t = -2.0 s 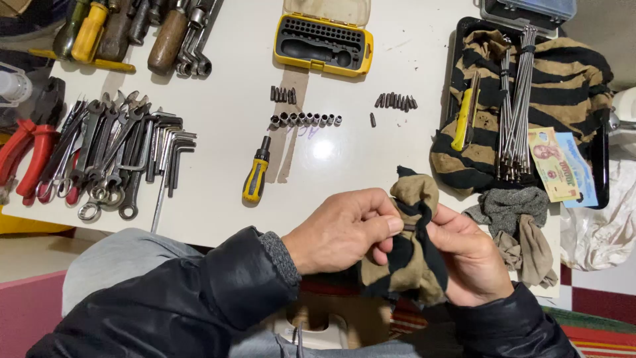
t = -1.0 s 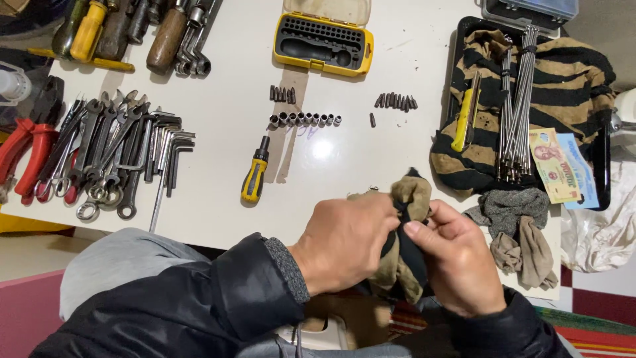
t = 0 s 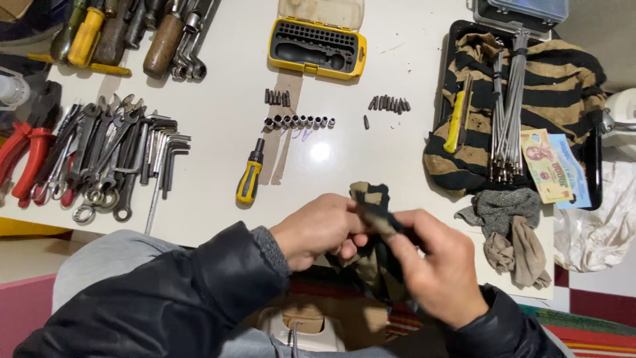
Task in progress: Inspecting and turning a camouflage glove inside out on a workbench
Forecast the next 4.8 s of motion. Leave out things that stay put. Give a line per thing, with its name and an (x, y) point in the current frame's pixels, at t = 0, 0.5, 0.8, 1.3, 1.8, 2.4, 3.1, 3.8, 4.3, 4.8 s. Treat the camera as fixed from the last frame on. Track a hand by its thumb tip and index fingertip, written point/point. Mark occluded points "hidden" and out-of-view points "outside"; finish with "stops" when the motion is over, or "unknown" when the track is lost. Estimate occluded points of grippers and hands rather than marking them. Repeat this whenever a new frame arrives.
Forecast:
black and tan striped cloth: (379, 239) (382, 235) (385, 234) (393, 222) (387, 228) (391, 222) (388, 226) (387, 224) stops
small metal screwdriver bit: hidden hidden hidden (376, 197) (380, 203) (385, 211) hidden hidden hidden hidden
left hand: (362, 227)/(375, 231) (372, 201)/(372, 211) (379, 203)/(379, 201) (373, 195)/(380, 194) (379, 206)/(378, 214) (379, 213)/(376, 211) (382, 212)/(382, 203) (378, 214)/(380, 226) (382, 207)/(380, 225) (380, 218)/(381, 228)
right hand: (394, 235)/(388, 224) (385, 215)/(385, 210) (391, 213)/(396, 213) (405, 211)/(402, 192) (386, 220)/(388, 202) (402, 206)/(408, 186) (391, 215)/(392, 202) (390, 216)/(399, 198) (403, 210)/(406, 186) (392, 218)/(392, 196)

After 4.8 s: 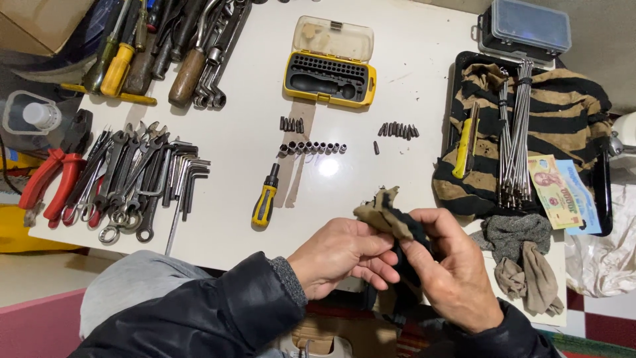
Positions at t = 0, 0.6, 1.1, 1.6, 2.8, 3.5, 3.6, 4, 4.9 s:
left hand: (393, 242)/(395, 251) (394, 235)/(390, 250) (398, 242)/(396, 257) (399, 241)/(393, 261) (398, 235)/(393, 250) (394, 226)/(389, 251) (394, 227)/(391, 239) (394, 232)/(388, 242) (392, 231)/(394, 246)
right hand: (406, 243)/(405, 221) (426, 238)/(425, 220) (405, 247)/(413, 226) (412, 240)/(419, 226) (415, 237)/(413, 228) (431, 227)/(427, 208) (407, 241)/(397, 229) (417, 226)/(418, 207) (410, 231)/(409, 218)

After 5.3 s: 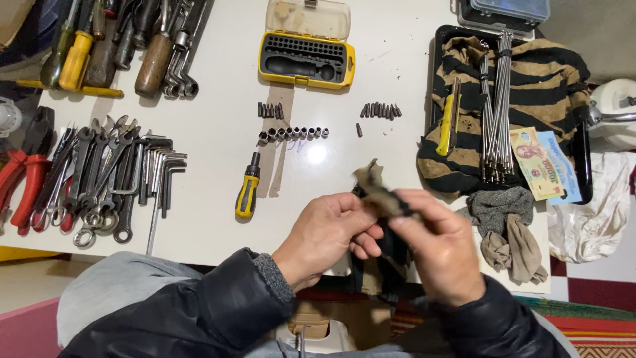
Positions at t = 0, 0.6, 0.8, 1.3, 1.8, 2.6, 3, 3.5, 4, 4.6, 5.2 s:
left hand: (379, 212)/(373, 223) (370, 222)/(381, 219) (381, 216)/(375, 228) (382, 222)/(380, 232) (375, 229)/(383, 229) (383, 220)/(380, 232) (376, 213)/(373, 226) (380, 217)/(378, 233) (374, 219)/(374, 233) (377, 220)/(373, 236) (378, 222)/(373, 239)
right hand: (395, 222)/(393, 198) (387, 220)/(379, 208) (391, 213)/(388, 200) (396, 217)/(392, 205) (395, 226)/(387, 212) (400, 223)/(398, 205) (390, 218)/(380, 206) (396, 220)/(398, 218) (414, 208)/(417, 204) (398, 215)/(389, 222) (406, 215)/(403, 220)

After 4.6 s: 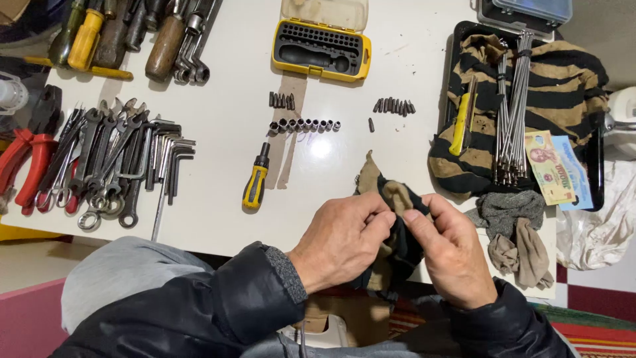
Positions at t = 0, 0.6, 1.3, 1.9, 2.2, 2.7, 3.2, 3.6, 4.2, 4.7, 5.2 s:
right hand: (408, 211)/(399, 217) (417, 211)/(414, 216) (429, 212)/(422, 194) (422, 217)/(414, 187) (409, 213)/(404, 197) (410, 210)/(405, 195) (412, 212)/(406, 200) (404, 217)/(398, 205) (423, 213)/(417, 193) (417, 213)/(410, 196) (425, 206)/(421, 187)

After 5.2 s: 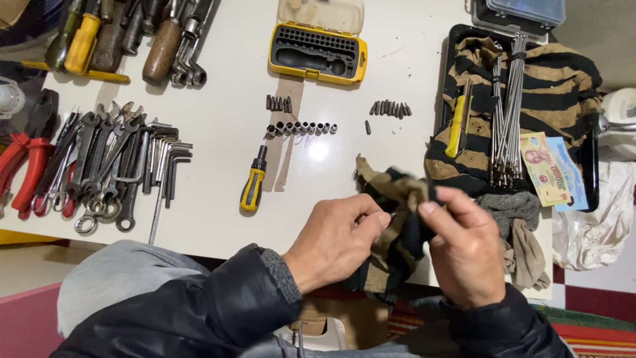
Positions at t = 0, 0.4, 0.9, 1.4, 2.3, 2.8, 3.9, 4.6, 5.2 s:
left hand: (386, 214)/(379, 235) (388, 221)/(381, 228) (381, 220)/(372, 231) (384, 222)/(378, 236) (396, 226)/(394, 239) (398, 220)/(394, 240) (386, 223)/(378, 235) (396, 218)/(388, 230) (389, 226)/(380, 234)
right hand: (424, 208)/(420, 189) (411, 209)/(412, 194) (400, 217)/(395, 227) (402, 225)/(410, 236) (414, 205)/(409, 214) (406, 209)/(406, 236) (405, 229)/(417, 243) (413, 216)/(405, 218) (406, 228)/(434, 248)

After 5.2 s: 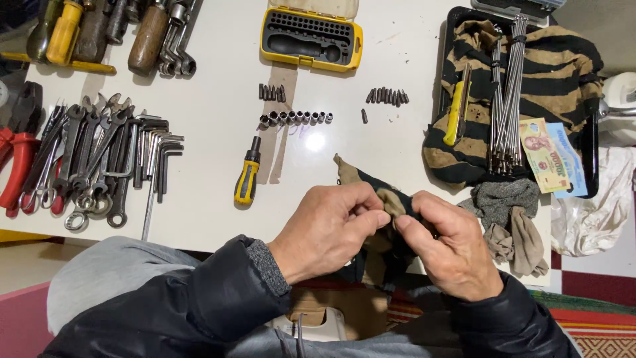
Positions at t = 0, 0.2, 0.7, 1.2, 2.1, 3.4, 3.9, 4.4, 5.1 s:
black and tan striped cloth: (385, 223) (389, 225) (383, 225) (400, 217) (382, 223) stops
left hand: (383, 217)/(374, 225) (388, 216)/(379, 227) (384, 215)/(378, 224) (384, 209)/(376, 222) (385, 211)/(380, 221) (383, 208)/(379, 228) (381, 212)/(375, 229) (375, 208)/(387, 216) (379, 209)/(386, 224)
right hand: (401, 219)/(430, 238) (406, 217)/(413, 233) (398, 214)/(389, 219) (434, 201)/(420, 182) (397, 212)/(391, 203) (399, 213)/(397, 201) (399, 213)/(402, 199) (395, 217)/(391, 200) (397, 217)/(393, 212)

